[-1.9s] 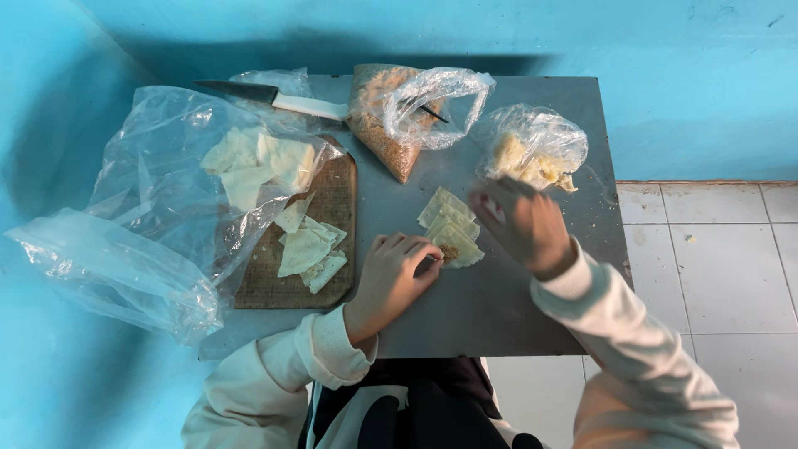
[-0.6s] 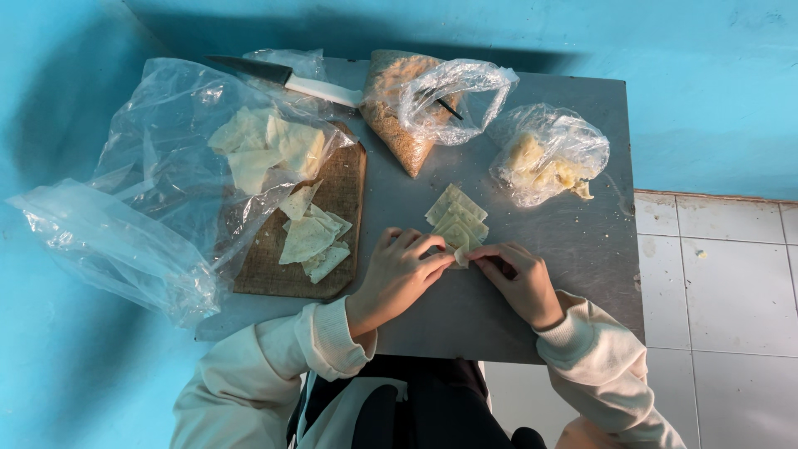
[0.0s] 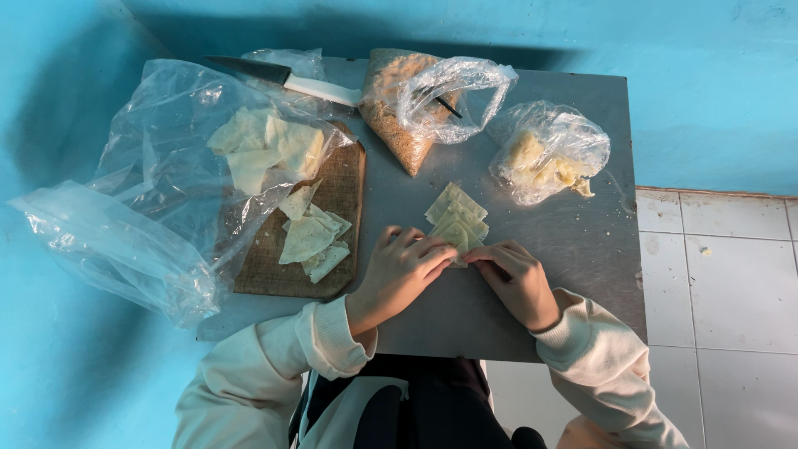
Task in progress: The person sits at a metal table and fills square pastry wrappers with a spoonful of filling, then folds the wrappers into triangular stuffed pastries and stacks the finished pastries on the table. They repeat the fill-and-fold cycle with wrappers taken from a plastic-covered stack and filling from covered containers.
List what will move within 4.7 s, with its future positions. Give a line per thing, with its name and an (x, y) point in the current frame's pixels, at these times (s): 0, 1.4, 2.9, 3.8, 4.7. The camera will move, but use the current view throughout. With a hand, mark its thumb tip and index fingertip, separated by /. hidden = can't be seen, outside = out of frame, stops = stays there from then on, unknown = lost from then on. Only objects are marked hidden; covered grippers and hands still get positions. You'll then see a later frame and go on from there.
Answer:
right hand: (480, 266)/(471, 256) (471, 258)/(470, 247) (460, 261)/(465, 246) stops

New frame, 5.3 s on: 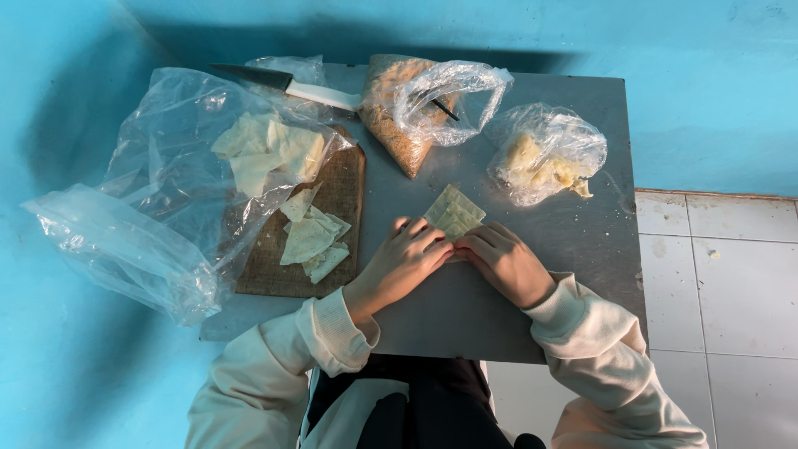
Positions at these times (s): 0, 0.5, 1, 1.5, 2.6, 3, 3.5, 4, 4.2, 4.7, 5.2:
left hand: (447, 259)/(446, 247) (441, 255)/(451, 241) (444, 253)/(444, 242) (438, 253)/(448, 242) (450, 247)/(447, 239) (451, 248)/(449, 240) (451, 247)/(450, 235) stops

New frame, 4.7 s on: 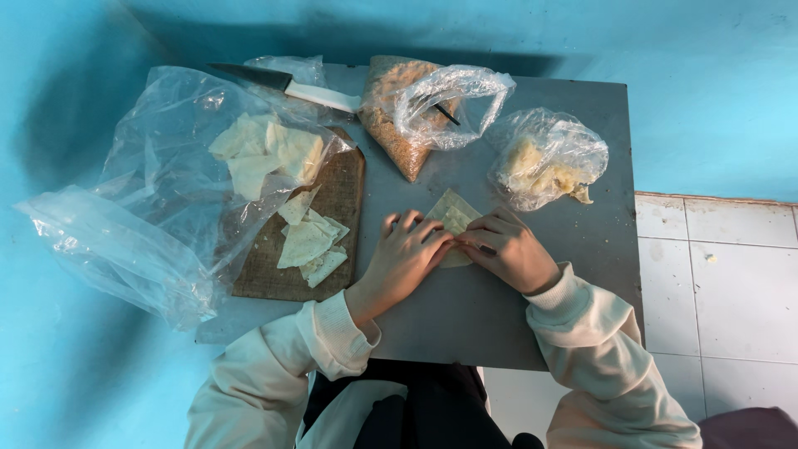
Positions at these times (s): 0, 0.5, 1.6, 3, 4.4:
pale pastry wrapper with filling: (455, 238) (453, 236) (456, 230) (451, 220) (468, 189)
right hand: (464, 250)/(459, 236) (465, 249)/(462, 234) (465, 241)/(463, 228) (463, 233)/(460, 214) (481, 200)/(483, 184)

